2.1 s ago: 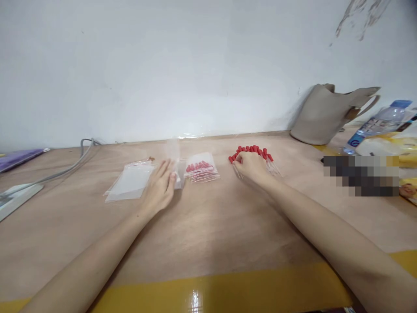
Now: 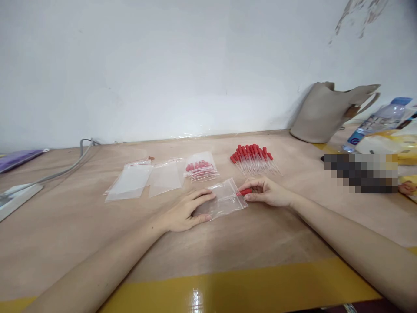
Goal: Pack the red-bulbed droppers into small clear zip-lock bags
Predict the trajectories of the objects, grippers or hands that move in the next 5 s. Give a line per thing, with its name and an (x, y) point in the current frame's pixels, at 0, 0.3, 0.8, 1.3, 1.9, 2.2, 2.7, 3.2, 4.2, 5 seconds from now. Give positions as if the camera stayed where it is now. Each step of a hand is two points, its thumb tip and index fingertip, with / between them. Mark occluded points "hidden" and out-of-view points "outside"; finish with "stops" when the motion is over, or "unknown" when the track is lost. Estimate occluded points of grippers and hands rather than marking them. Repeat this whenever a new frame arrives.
red-bulbed dropper: (234, 196) (230, 202) (227, 201) (229, 204) (225, 207) stops
red-bulbed dropper: hidden hidden hidden hidden hidden hidden hidden (253, 150) (238, 197) (225, 203)
right hand: (245, 200)/(238, 194) (242, 204)/(236, 200) (240, 197)/(242, 194) (243, 201)/(242, 201) (239, 198)/(242, 198) (239, 190)/(244, 189) (238, 144)/(240, 144) (245, 139)/(247, 143) (253, 196)/(251, 193) (240, 198)/(240, 198)

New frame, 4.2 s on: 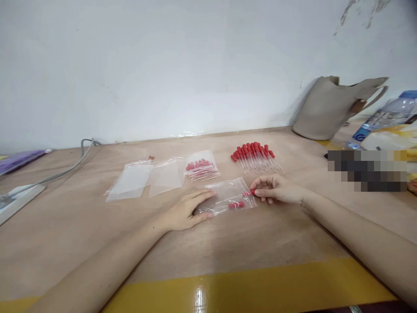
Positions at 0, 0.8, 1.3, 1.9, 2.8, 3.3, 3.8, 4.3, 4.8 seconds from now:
red-bulbed dropper: (239, 196) (226, 202) stops
red-bulbed dropper: hidden hidden hidden (259, 148) (235, 196) (224, 198) stops
red-bulbed dropper: hidden hidden hidden hidden hidden hidden (251, 154) (254, 160) (248, 174)
right hand: (254, 195)/(253, 192) (242, 197)/(241, 197) (245, 148)/(245, 143) (250, 140)/(251, 138) (249, 193)/(247, 192) (245, 179)/(244, 179) (249, 151)/(251, 154) (252, 156)/(258, 151) (250, 168)/(255, 166)

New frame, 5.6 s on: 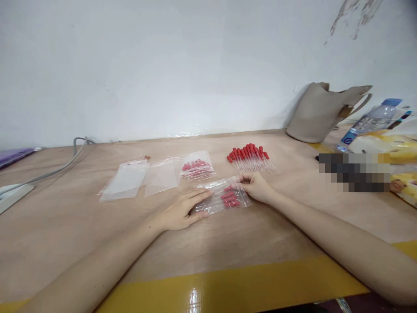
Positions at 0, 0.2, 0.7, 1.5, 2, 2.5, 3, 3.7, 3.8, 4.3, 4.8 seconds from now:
red-bulbed dropper: hidden hidden (240, 161) (250, 166) (243, 177) (232, 185) (221, 190) (219, 190) stops
right hand: (231, 186)/(234, 187) (231, 185)/(232, 189) (237, 159)/(239, 161) (246, 159)/(252, 149) (248, 170)/(254, 169) (241, 185)/(243, 183) (232, 186)/(231, 183) (232, 184)/(234, 188) (232, 184)/(236, 188) (230, 187)/(227, 188) (230, 184)/(229, 186)

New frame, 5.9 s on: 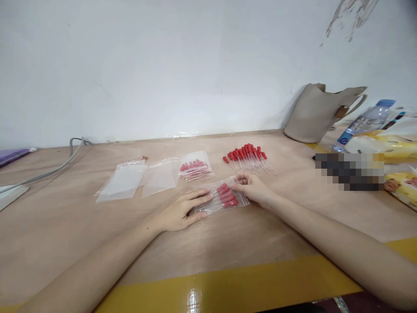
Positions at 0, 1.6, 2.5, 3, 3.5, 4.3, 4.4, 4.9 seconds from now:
clear zip-lock bag: (220, 196) (204, 163) stops
clear zip-lock bag: hidden (147, 158) (215, 198) (214, 197) stops
red-bulbed dropper: hidden (229, 165) (237, 161) (244, 174) (244, 174) (227, 191) (224, 195) (218, 199)
left hand: (205, 214)/(215, 196) (152, 171)/(156, 160) (198, 208)/(206, 198) (201, 210)/(208, 195) (201, 210)/(209, 194) (203, 210)/(210, 191) (203, 210)/(210, 191) (204, 213)/(210, 193)
right hand: (228, 186)/(230, 181) (210, 166)/(214, 169) (234, 153)/(236, 154) (245, 166)/(253, 161) (245, 167)/(253, 164) (235, 194)/(237, 189) (236, 197)/(236, 192) (228, 192)/(228, 198)

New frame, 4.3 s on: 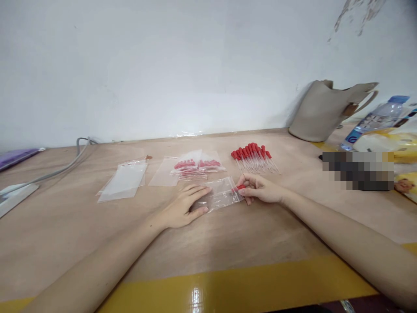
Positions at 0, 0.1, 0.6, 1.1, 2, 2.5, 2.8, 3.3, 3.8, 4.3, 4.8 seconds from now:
red-bulbed dropper: (231, 190) (228, 194) (222, 198) (221, 201) stops
red-bulbed dropper: hidden hidden hidden hidden (238, 161) (251, 167) (248, 175) (239, 191) (235, 189) (227, 193) (221, 195)
left hand: (207, 209)/(214, 190) (207, 209)/(214, 190) (208, 212)/(214, 192) (208, 211)/(210, 199) (207, 208)/(212, 198) (208, 209)/(214, 195) (208, 210)/(214, 192) stops
right hand: (239, 193)/(241, 189) (240, 196)/(240, 191) (232, 191)/(233, 197) (232, 188)/(239, 191) (237, 162)/(237, 159) (245, 167)/(252, 152) (243, 174)/(254, 161) (248, 192)/(245, 186) (244, 192)/(239, 189) (238, 193)/(233, 192) (230, 197)/(229, 197)

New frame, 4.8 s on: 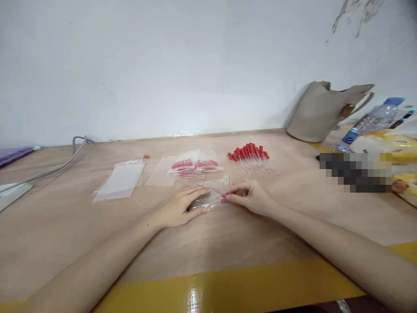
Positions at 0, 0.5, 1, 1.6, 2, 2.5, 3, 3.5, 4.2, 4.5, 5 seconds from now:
red-bulbed dropper: hidden hidden (234, 163) (229, 162) (247, 172) (244, 180) (231, 189) (215, 195) stops
red-bulbed dropper: hidden hidden hidden hidden hidden hidden hidden hidden (242, 153) (247, 173) (233, 181)
left hand: (206, 209)/(213, 191) (206, 209)/(212, 190) (204, 210)/(216, 200) (205, 210)/(212, 199) (205, 210)/(212, 200) (205, 209)/(213, 199) (205, 210)/(212, 190) (205, 209)/(213, 193) (205, 210)/(213, 195) (205, 210)/(214, 195) (205, 210)/(213, 192)
right hand: (227, 197)/(227, 197) (234, 186)/(240, 189) (238, 175)/(238, 174) (227, 164)/(229, 158) (244, 171)/(254, 153) (243, 175)/(251, 168) (239, 191)/(234, 189) (235, 182)/(236, 184) (241, 152)/(242, 158) (243, 167)/(250, 152) (243, 175)/(243, 172)

